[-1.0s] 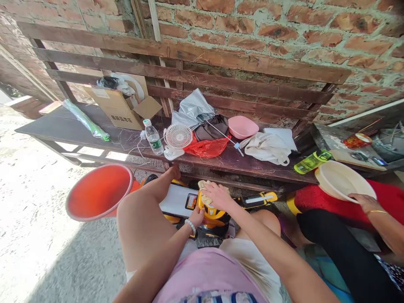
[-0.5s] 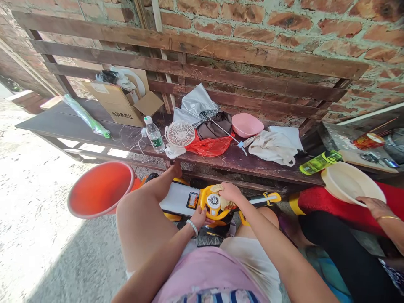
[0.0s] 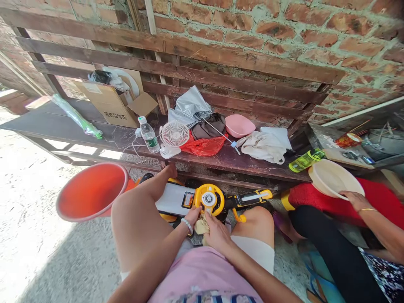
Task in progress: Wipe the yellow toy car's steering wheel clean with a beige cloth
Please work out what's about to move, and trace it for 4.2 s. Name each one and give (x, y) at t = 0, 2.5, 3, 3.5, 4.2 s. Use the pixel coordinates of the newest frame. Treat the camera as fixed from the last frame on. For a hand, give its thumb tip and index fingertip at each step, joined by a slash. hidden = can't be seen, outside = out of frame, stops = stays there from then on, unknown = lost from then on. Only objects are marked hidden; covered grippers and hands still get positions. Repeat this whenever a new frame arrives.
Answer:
beige cloth: (202, 226) (198, 228) (199, 196) (216, 198) (200, 198)
right hand: (209, 228)/(207, 208) (204, 234)/(198, 219) (204, 198)/(196, 194) (218, 196)/(219, 189) (201, 204)/(198, 188)

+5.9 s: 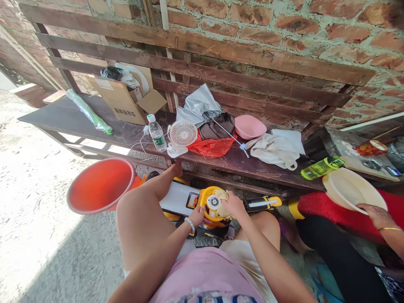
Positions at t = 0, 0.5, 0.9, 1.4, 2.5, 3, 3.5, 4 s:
beige cloth: (223, 204) (210, 226) (205, 193) (219, 211) (215, 234) (223, 202) (226, 209) hidden
right hand: (224, 199)/(227, 197) (212, 224)/(209, 209) (204, 203)/(201, 193) (227, 219)/(218, 210) (213, 219)/(212, 221) (224, 202)/(223, 191) (224, 198)/(225, 199) unknown

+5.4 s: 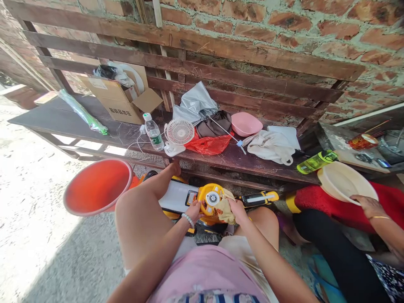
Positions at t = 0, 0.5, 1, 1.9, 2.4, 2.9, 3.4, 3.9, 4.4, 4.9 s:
beige cloth: (225, 210) (206, 234) (201, 205) (208, 198) (218, 196) (222, 224) (242, 201) (264, 200) (246, 205) (270, 207)
left hand: (203, 200)/(203, 203) (203, 201)/(204, 203) (194, 197)/(201, 194) (208, 206)/(206, 205) (209, 205)/(208, 205) (206, 205)/(206, 206) stops
right hand: (225, 198)/(224, 200) (203, 218)/(203, 219) (204, 214)/(201, 205) (208, 193)/(199, 190) (217, 190)/(217, 186) (220, 211)/(220, 210) (244, 193)/(242, 191) (269, 196)/(270, 194) (248, 201)/(244, 195) (270, 198)/(269, 199)

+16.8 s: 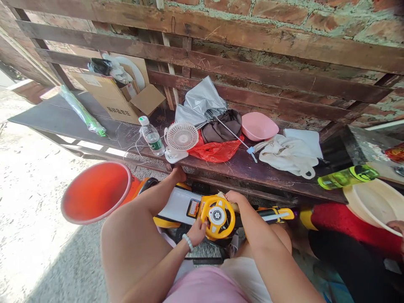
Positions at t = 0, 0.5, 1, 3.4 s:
beige cloth: hidden (205, 195) (229, 202) (224, 242)

